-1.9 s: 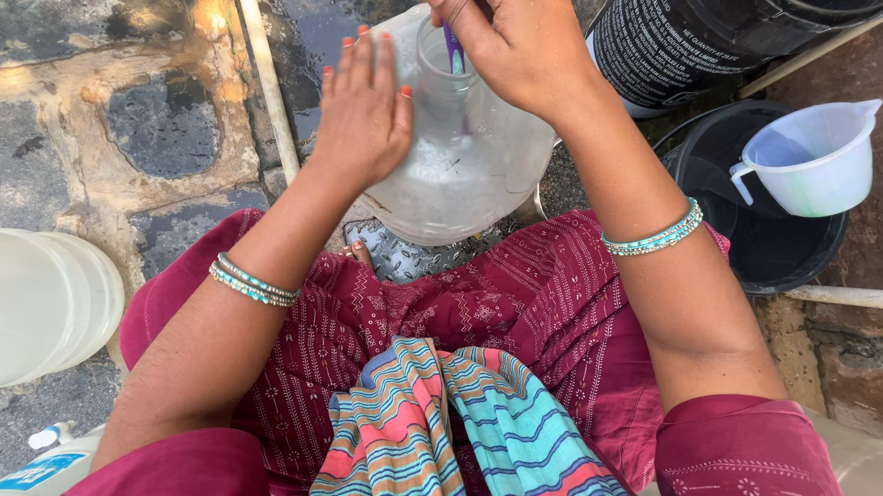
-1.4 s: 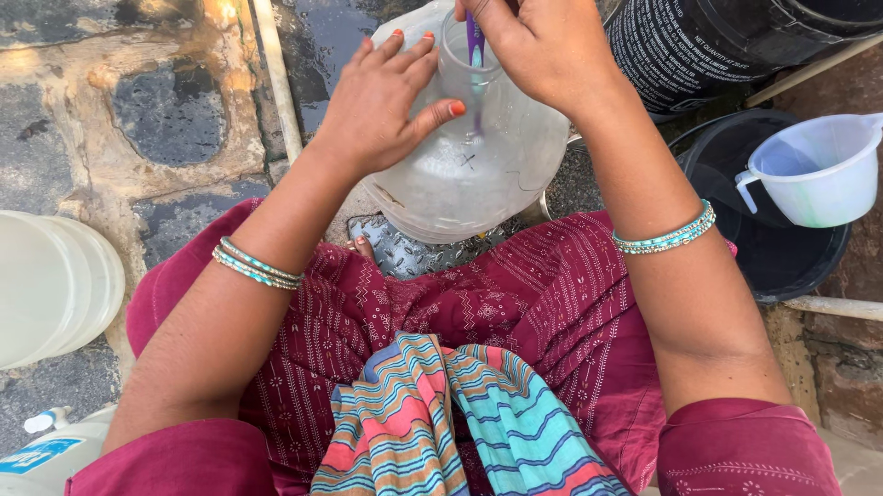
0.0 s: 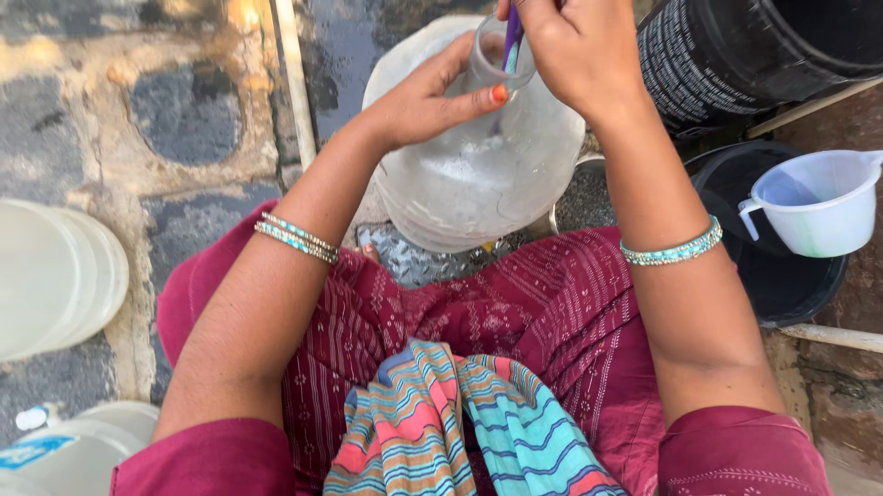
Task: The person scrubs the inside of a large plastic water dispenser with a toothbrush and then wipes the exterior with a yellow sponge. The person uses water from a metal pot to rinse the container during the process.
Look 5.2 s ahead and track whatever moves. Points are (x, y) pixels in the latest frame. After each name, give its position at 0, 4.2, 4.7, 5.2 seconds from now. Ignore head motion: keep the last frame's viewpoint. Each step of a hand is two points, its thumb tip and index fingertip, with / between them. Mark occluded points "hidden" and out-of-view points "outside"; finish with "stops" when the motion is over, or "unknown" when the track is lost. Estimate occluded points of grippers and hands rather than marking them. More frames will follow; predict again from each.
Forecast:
left hand: (501, 102)/(512, 48) (509, 122)/(515, 56) (509, 119)/(511, 31) (516, 130)/(492, 10)

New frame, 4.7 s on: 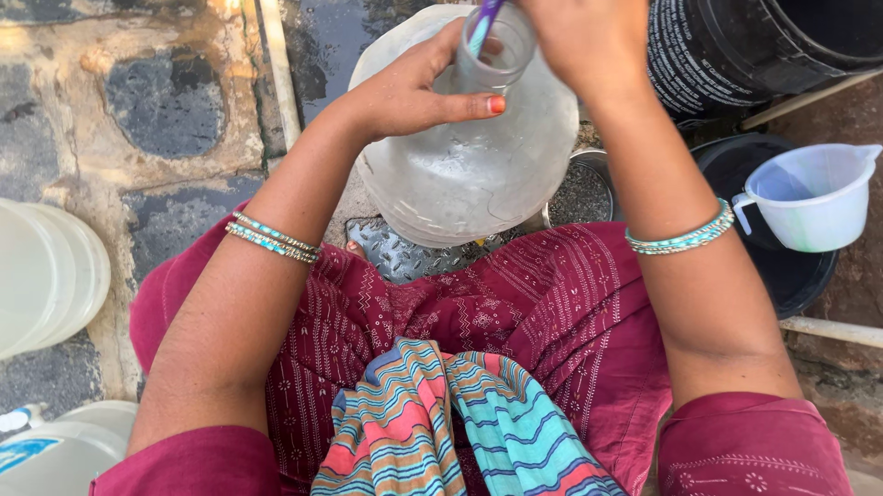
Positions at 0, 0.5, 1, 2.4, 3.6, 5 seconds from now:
large clear plastic water jug: (464, 135) (458, 136) (445, 136) stops
purple and teal toothbrush: hidden hidden (472, 50) (485, 78) (509, 48) (536, 32)
left hand: (498, 113)/(499, 22) (506, 124)/outside (483, 109)/(480, 1) (454, 143)/(511, 38) (449, 139)/(499, 56) (448, 140)/(500, 53)

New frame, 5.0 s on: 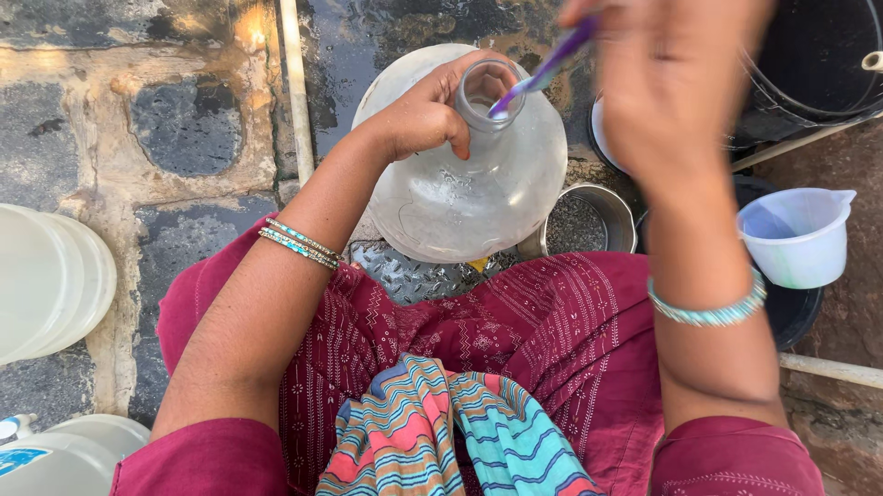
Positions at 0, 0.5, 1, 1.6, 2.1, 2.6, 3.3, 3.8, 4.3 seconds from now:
large clear plastic water jug: (462, 160) (463, 157) (468, 160) (469, 160) (463, 159) (472, 154) (463, 159) (465, 177) (467, 178)
purple and teal toothbrush: (555, 62) (579, 50) (583, 56) (572, 62) (502, 76) (495, 89) (537, 64) (498, 107) (519, 130)
left hand: (463, 157)/(515, 81) (466, 152)/(517, 79) (466, 157)/(517, 81) (466, 158)/(519, 83) (512, 117)/(468, 50) (498, 160)/(516, 42) (476, 155)/(518, 74) (478, 165)/(520, 61) (493, 175)/(525, 102)
right hand: (614, 6)/(576, 38) outside/(609, 18) outside/(584, 33) (636, 9)/(585, 38) (503, 10)/(504, 44) (490, 14)/(505, 54) outside (514, 49)/(510, 75) (526, 75)/(523, 99)

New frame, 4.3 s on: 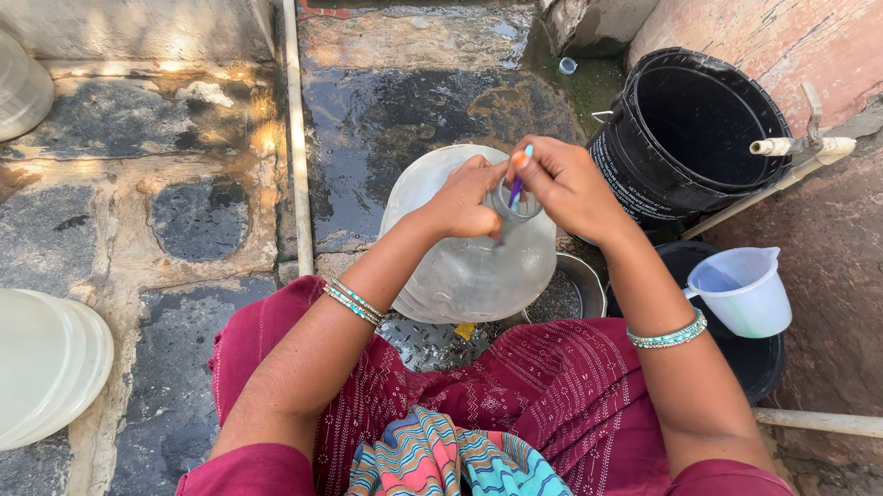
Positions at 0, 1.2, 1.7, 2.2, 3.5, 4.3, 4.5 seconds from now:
purple and teal toothbrush: (515, 197) (507, 172) (526, 187) (524, 181) (563, 149) (517, 176) (574, 149)
left hand: (493, 236)/(514, 181) (485, 221)/(512, 154) (500, 232)/(527, 162) (494, 241)/(511, 162) (503, 199)/(505, 158) stops
right hand: (517, 159)/(516, 176) (539, 123)/(522, 141) (526, 144)/(527, 165) (528, 132)/(525, 151) (601, 114)/(573, 131) (536, 116)/(529, 140) (627, 82)/(600, 111)

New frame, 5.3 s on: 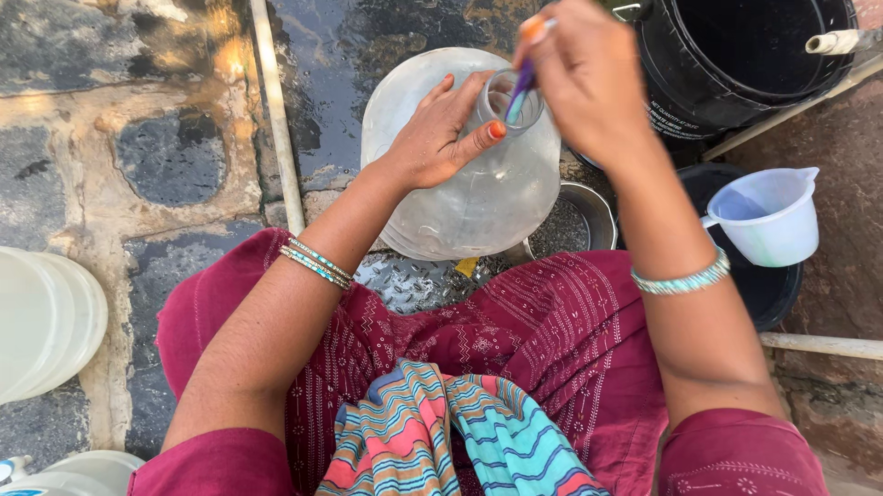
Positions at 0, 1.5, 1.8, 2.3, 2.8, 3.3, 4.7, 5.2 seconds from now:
large clear plastic water jug: (465, 163) (460, 163) (462, 162) (466, 161) (468, 160) (464, 160) (434, 153) (432, 156)
purple and teal toothbrush: (520, 96) (503, 88) (508, 96) (588, 60) (603, 65) (592, 73) (468, 114) (465, 114)
left hand: (501, 133)/(502, 76) (520, 130)/(508, 64) (517, 129)/(511, 62) (525, 136)/(516, 68) (523, 136)/(519, 72) (520, 135)/(516, 74) (468, 166)/(497, 77) (458, 169)/(491, 82)
right hand: (557, 27)/(541, 56) (522, 38)/(515, 60) (523, 37)/(514, 62) (624, 19)/(623, 41) (692, 14)/(678, 23) (671, 1)/(636, 23) (473, 55)/(477, 82) (472, 61)/(474, 94)

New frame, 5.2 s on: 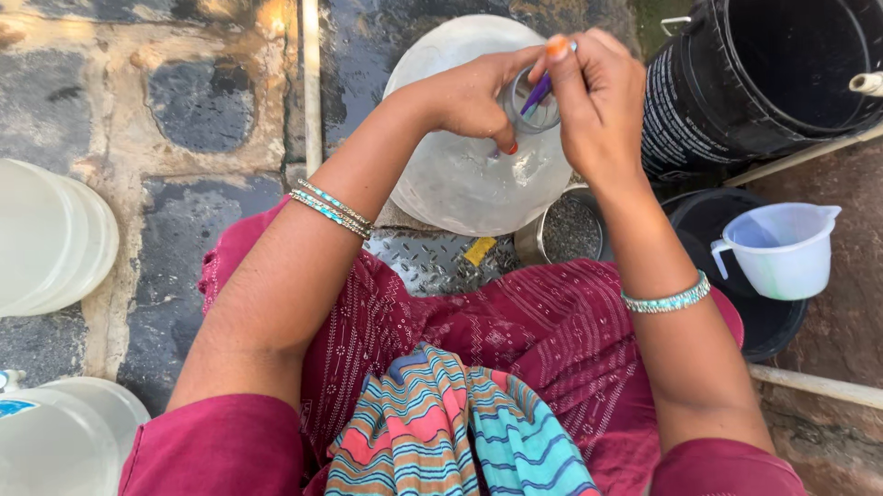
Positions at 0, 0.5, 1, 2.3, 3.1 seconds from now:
large clear plastic water jug: (480, 135) (495, 128) (500, 144) (494, 138) (504, 127)
purple and teal toothbrush: (534, 96) (580, 88) (581, 114) (587, 82) (628, 83)
left hand: (506, 153)/(556, 68) (510, 150)/(564, 76) (509, 146)/(561, 69) (504, 148)/(559, 96) (507, 150)/(561, 95)
right hand: (557, 41)/(546, 77) (642, 31)/(609, 59) (606, 42)/(602, 72) (645, 15)/(612, 51) (704, 20)/(658, 57)

